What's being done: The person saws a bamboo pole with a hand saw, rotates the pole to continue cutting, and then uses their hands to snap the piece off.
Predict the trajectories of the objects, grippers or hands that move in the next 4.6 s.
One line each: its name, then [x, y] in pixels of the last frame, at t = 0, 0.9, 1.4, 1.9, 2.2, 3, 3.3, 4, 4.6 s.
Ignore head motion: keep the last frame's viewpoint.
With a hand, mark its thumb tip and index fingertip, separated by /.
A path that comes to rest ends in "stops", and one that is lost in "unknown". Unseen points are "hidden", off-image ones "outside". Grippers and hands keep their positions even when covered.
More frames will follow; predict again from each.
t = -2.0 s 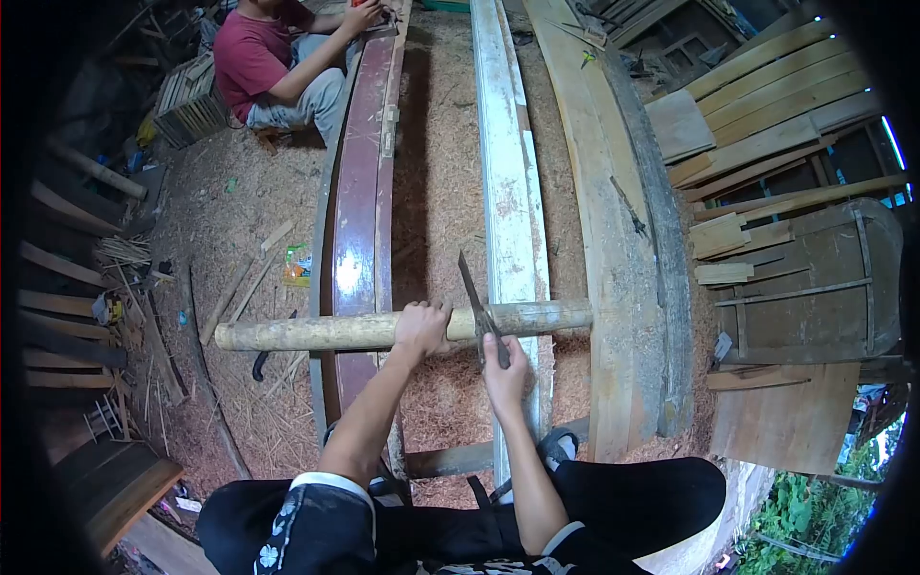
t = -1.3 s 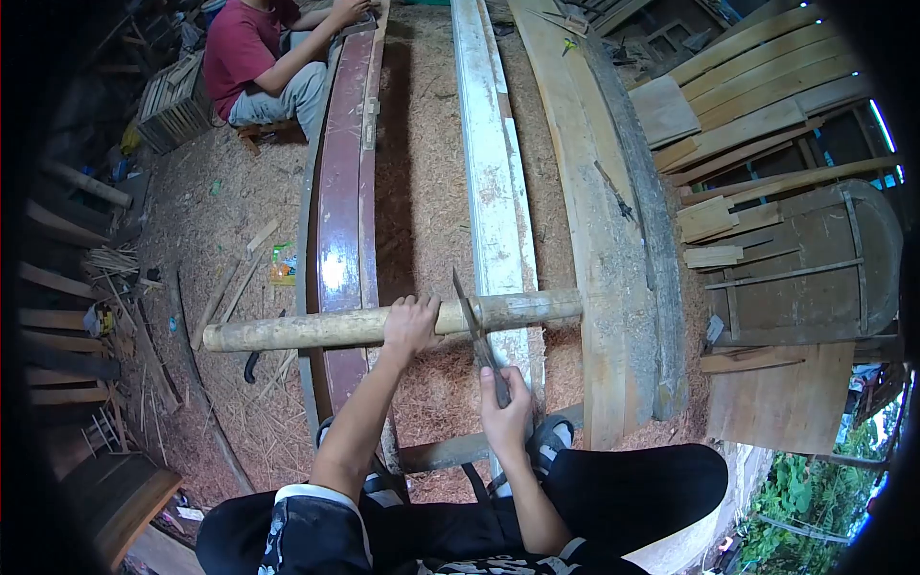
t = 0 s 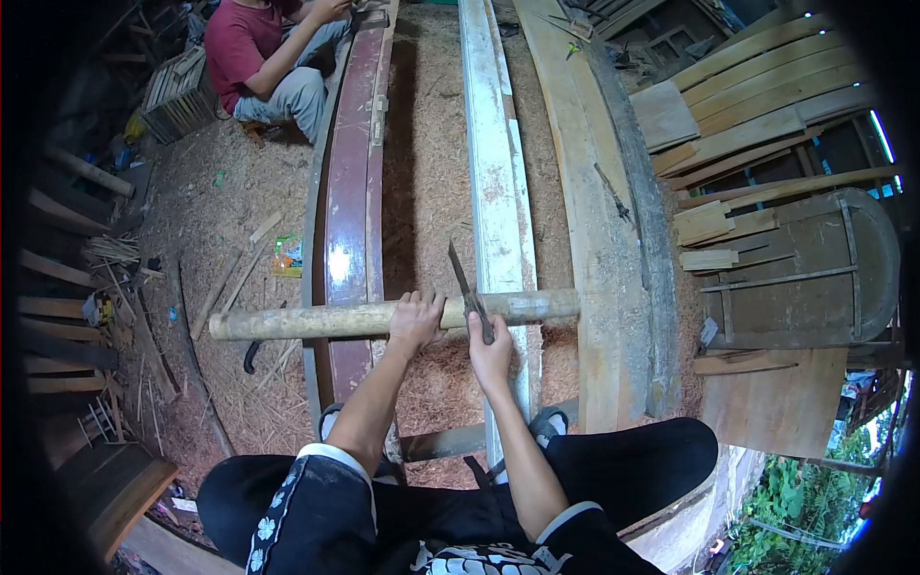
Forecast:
bamboo pole: [395, 318] [393, 318] [395, 317] [397, 310] [394, 311] [395, 296] stops
hand saw with wooden handle: [470, 298] [468, 300] [468, 300] [469, 288] [472, 301] [475, 298] [480, 323] [477, 309] [480, 321]
right hand: [475, 309]/[479, 325] [475, 313]/[477, 326] [474, 324]/[475, 334] [477, 309]/[478, 322] [486, 323]/[483, 337] [492, 314]/[488, 313] [490, 347]/[493, 332] [482, 333]/[488, 315] [489, 340]/[494, 317]

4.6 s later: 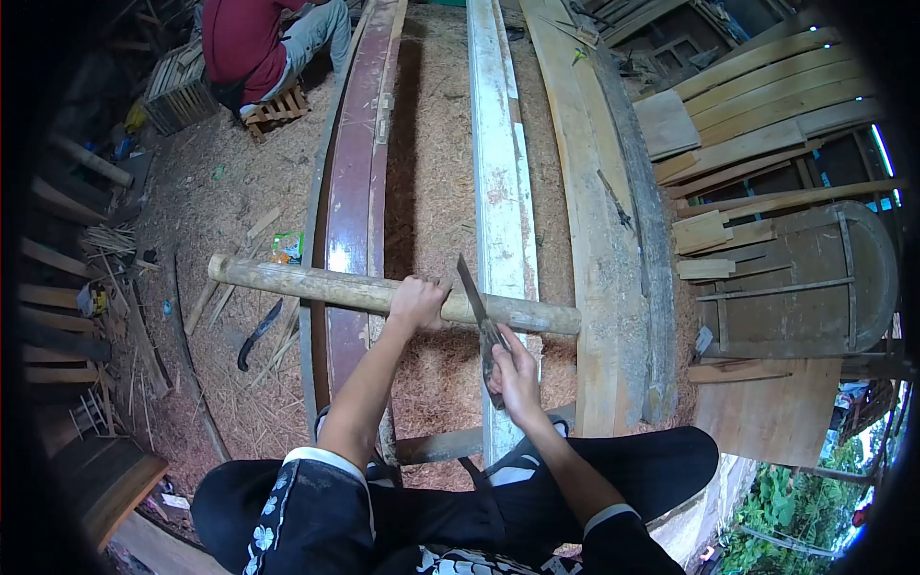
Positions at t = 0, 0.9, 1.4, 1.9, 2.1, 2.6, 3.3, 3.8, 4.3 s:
hand saw with wooden handle: [484, 325] [481, 327] [484, 329] [471, 294] [470, 299] [482, 319] [479, 324] [477, 333] [476, 334]
right hand: [493, 344]/[498, 321] [487, 342]/[493, 317] [498, 334]/[498, 317] [483, 291]/[482, 282] [484, 296]/[482, 286] [496, 325]/[492, 314] [493, 329]/[493, 314] [486, 340]/[489, 324] [483, 342]/[489, 325]

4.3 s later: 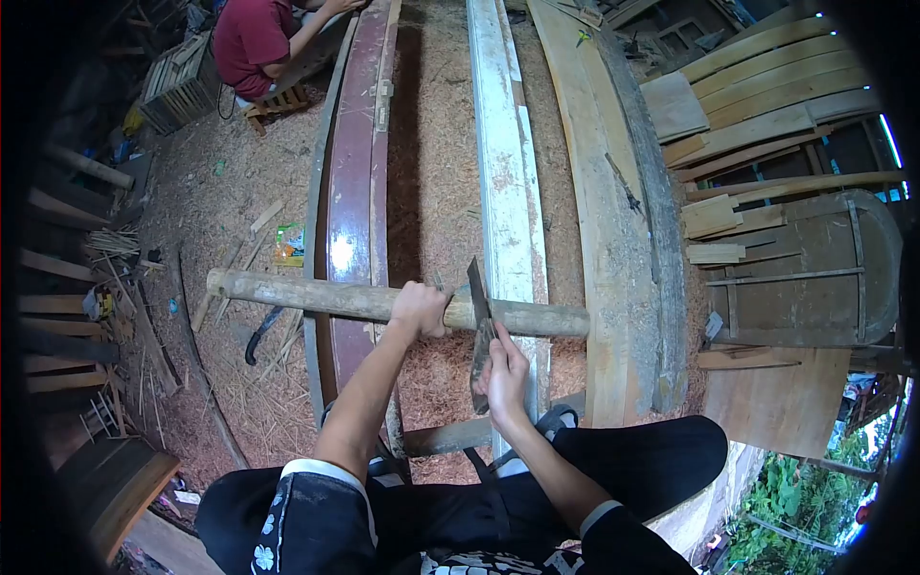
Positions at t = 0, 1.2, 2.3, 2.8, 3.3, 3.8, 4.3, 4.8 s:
hand saw with wooden handle: [483, 326] [483, 329] [485, 318] [483, 325] [482, 318] [485, 326] [483, 323] [464, 305]
left hand: [441, 326]/[441, 290] [443, 326]/[443, 290] [445, 327]/[444, 291] [445, 324]/[445, 289] [443, 329]/[444, 295] [444, 324]/[449, 286] [441, 326]/[446, 290] [424, 313]/[424, 280]
right hand: [490, 335]/[496, 317] [492, 333]/[496, 317] [499, 331]/[499, 315] [494, 335]/[497, 317] [488, 326]/[495, 308] [496, 338]/[499, 318] [489, 334]/[492, 316] [480, 318]/[480, 301]

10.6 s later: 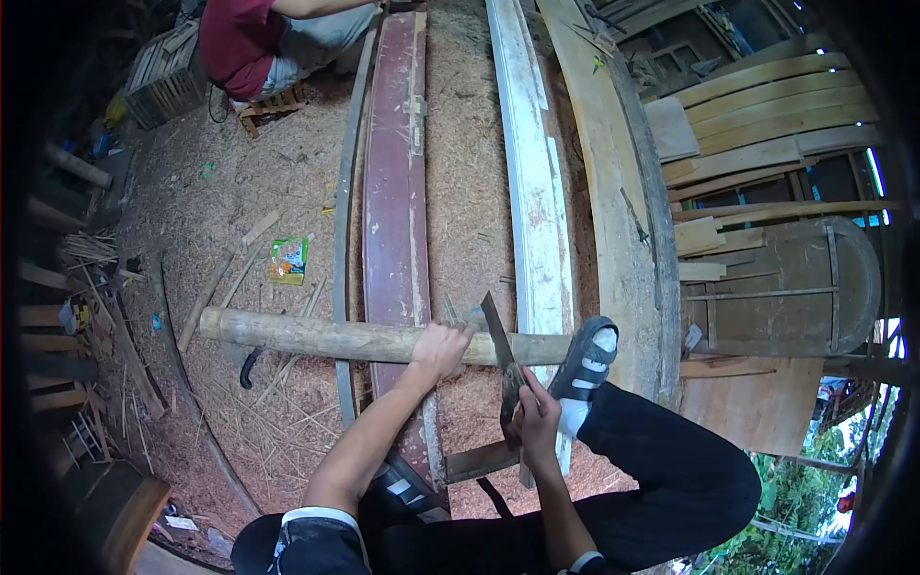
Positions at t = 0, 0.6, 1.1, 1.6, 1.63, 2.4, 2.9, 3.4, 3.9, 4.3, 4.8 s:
hand saw with wooden handle: [507, 365] [501, 343] [507, 360] [505, 347] [509, 357] [511, 362] [502, 336] [515, 364] [520, 373] [512, 369] [502, 342]
right hand: [522, 382]/[521, 364] [514, 364]/[512, 351] [521, 377]/[522, 360] [518, 361]/[514, 347] [521, 368]/[517, 353] [524, 378]/[527, 358] [512, 342]/[511, 330] [526, 379]/[526, 357] [539, 386]/[537, 365] [529, 383]/[525, 365] [514, 353]/[511, 338]

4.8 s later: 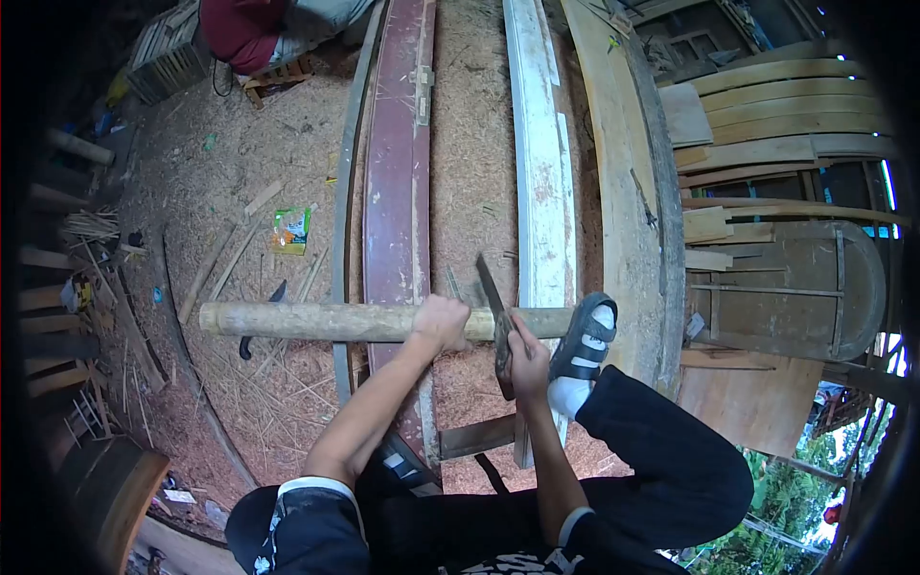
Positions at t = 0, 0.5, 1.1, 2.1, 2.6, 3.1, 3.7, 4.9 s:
bamboo pole: [405, 323] [405, 322] [409, 317] [405, 319] [407, 321] [408, 328] [413, 297] [411, 301]
hand saw with wooden handle: [500, 319] [511, 346] [517, 342] [505, 322] [507, 329] [503, 325] [510, 316] [516, 326]
left hand: [463, 334]/[453, 311] [467, 337]/[455, 314] [466, 342]/[454, 309] [470, 341]/[456, 312] [469, 337]/[455, 309] [462, 338]/[463, 309] [465, 325]/[466, 289] [470, 324]/[467, 288]
right hand: [513, 331]/[510, 315] [521, 358]/[521, 341] [534, 356]/[530, 338] [518, 332]/[522, 312] [519, 342]/[522, 323] [509, 350]/[511, 329] [519, 338]/[517, 321] [532, 338]/[535, 320]

